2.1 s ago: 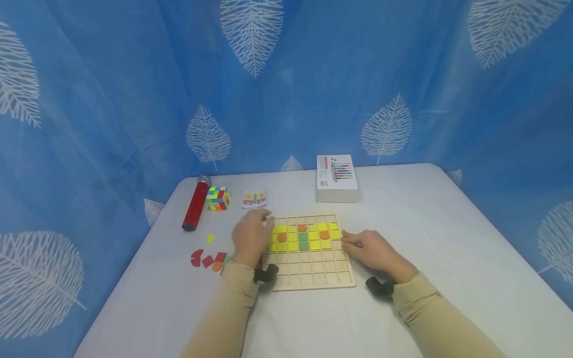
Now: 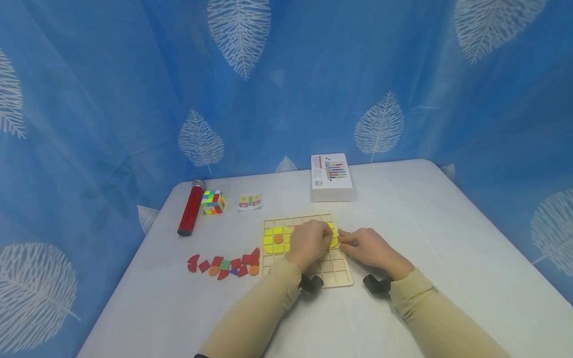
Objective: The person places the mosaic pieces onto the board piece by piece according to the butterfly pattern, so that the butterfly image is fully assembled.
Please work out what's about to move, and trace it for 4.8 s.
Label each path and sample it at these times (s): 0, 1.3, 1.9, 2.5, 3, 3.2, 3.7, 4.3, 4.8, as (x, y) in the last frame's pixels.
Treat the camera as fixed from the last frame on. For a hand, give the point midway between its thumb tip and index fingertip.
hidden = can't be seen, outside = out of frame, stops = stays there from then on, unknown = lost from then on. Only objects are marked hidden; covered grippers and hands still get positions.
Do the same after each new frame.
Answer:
red quarter-circle tile: (193, 259) (193, 259) (203, 252) (270, 256) stops
left hand: (334, 239) (194, 250) (204, 258) (275, 262) (271, 263) (271, 265) (273, 263) (269, 264) (269, 265)

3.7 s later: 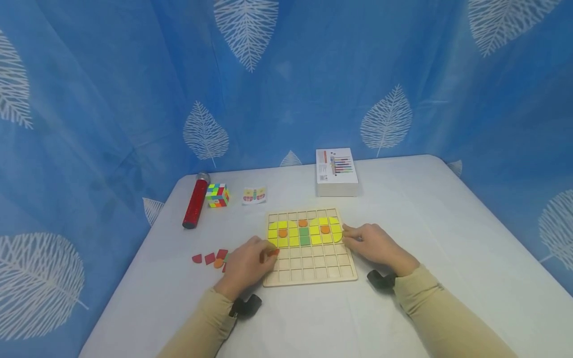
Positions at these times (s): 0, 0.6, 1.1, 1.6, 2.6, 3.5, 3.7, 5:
red square tile: (222, 255) (222, 255) (222, 255) (222, 253) (223, 251) (283, 253) stops
left hand: (278, 257) (273, 259) (273, 259) (231, 237) (226, 252) (289, 258) (288, 258) (273, 251)

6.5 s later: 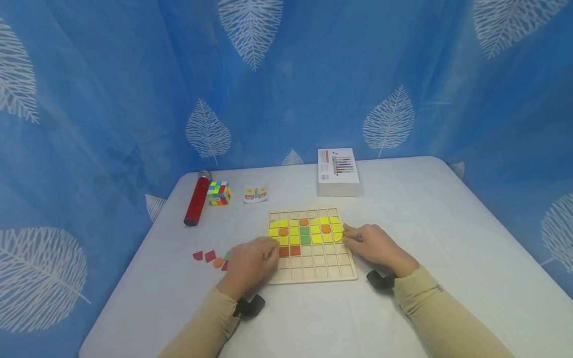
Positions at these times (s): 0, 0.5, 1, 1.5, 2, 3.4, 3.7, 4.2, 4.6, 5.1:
green square tile: (227, 256) (229, 257) (230, 258) (228, 255) (262, 246) (307, 252) stops
red square tile: (240, 256) (240, 256) (240, 256) (240, 256) (240, 256) (240, 256) (240, 256) (240, 256) (241, 258) (254, 242)
left hand: (277, 252) (232, 258) (229, 257) (227, 261) (261, 250) (297, 254) (249, 246) (240, 262) (241, 263) (259, 248)

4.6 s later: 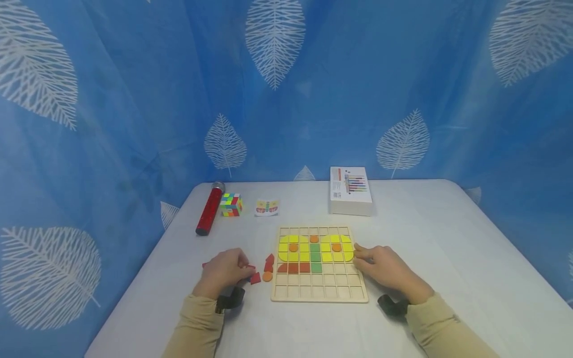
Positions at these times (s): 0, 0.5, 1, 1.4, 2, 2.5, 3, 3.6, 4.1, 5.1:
red square tile: (251, 268) (265, 253) (327, 263) (329, 268) stops
red square tile: (219, 267) (219, 267) (219, 267) (219, 267) (219, 267) (219, 267) (220, 267) (221, 267) (226, 255) (340, 271)
left hand: (250, 274) (269, 259) (331, 267) (331, 276) (313, 269) (231, 259) (219, 275) (220, 276) (232, 262) (346, 278)

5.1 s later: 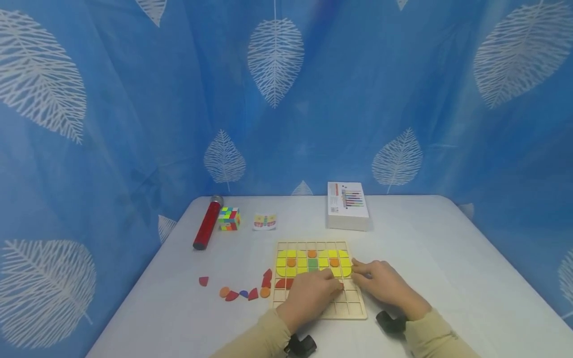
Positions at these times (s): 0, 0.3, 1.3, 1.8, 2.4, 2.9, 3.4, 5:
red quarter-circle tile: (268, 273) (268, 273) (268, 273) (268, 272) (267, 271) (288, 262) (344, 281) (350, 283)
left hand: (344, 292) (341, 298) (267, 277) (267, 282) (269, 279) (295, 264) (345, 281) unknown

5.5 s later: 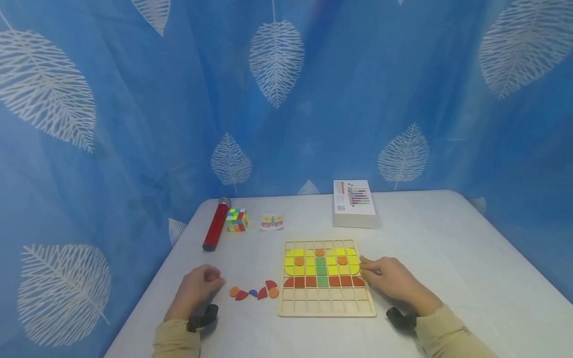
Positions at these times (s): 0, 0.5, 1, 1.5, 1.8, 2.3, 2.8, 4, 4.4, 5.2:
red quarter-circle tile: (219, 279) (226, 283) (280, 283) (289, 293) stops
orange round tile: (235, 291) (235, 291) (235, 291) (235, 291) (235, 291) (235, 290) (235, 290) (300, 293) stops
left hand: (222, 282) (229, 287) (282, 289) (290, 299) (290, 302) (240, 288) (238, 294) (293, 292) (245, 288) (250, 295)

